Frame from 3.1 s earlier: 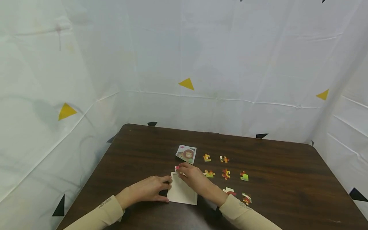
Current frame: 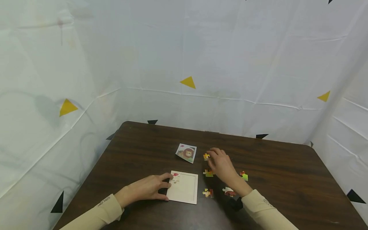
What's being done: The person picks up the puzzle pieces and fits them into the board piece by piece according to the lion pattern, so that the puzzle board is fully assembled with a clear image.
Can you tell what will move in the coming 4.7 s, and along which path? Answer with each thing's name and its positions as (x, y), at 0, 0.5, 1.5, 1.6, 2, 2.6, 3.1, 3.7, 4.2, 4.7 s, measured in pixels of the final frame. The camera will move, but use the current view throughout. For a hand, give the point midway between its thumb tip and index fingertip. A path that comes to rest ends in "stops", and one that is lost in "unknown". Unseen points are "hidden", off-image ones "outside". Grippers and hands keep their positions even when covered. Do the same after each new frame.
white and red-brown mane puzzle piece: (229, 192) (229, 192) (229, 192) (229, 192) (229, 192) (229, 192) (229, 191) (224, 190) (219, 183) (203, 175)
right hand: (208, 155) (227, 155) (235, 161) (238, 162) (244, 167) (231, 182) (227, 187) (224, 189) (219, 180) (204, 174)

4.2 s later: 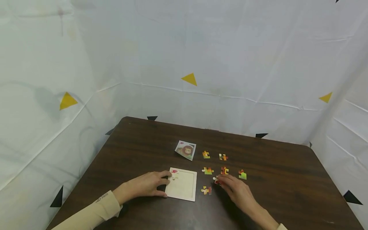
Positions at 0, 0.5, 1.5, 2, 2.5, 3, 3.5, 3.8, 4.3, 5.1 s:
white and red-brown mane puzzle piece: (218, 181) (202, 173) (182, 174) stops
right hand: (218, 179) (203, 172) (185, 174) (183, 174) (183, 175) (183, 175) (184, 175) (184, 176) (184, 175) (187, 173)

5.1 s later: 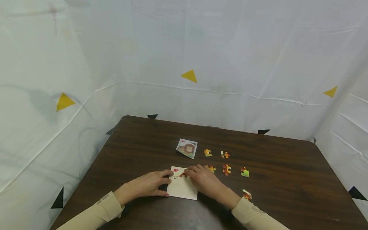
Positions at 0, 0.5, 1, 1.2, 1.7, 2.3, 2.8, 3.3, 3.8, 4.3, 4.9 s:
brown, white and dark green puzzle piece: (247, 194) (247, 194) (247, 194) (247, 194) (247, 194) (247, 194) (247, 194) (246, 194) (244, 191) (238, 182) (227, 177)
right hand: (188, 172) (198, 169) (216, 168) (220, 169) (234, 172) (242, 184) (242, 190) (244, 191) (242, 189) (235, 178) (224, 175)

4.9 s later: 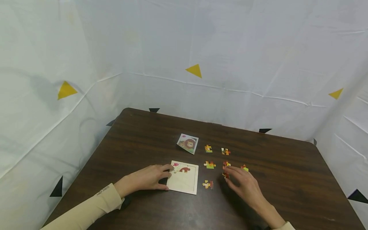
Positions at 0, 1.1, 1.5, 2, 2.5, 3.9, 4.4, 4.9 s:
brown, white and dark green puzzle piece: (227, 174) (212, 166) (207, 165) (200, 165) (197, 167) (191, 169) stops
right hand: (224, 172) (209, 166) (206, 167) (200, 167) (196, 168) (191, 170) stops

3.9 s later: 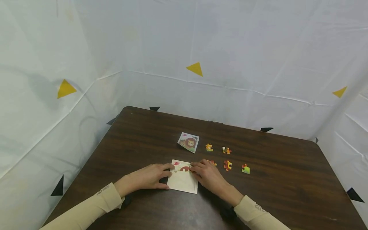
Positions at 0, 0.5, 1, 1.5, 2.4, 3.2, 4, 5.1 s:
right hand: (192, 170) (190, 169) (191, 170) (191, 171) (197, 167) (226, 150) stops

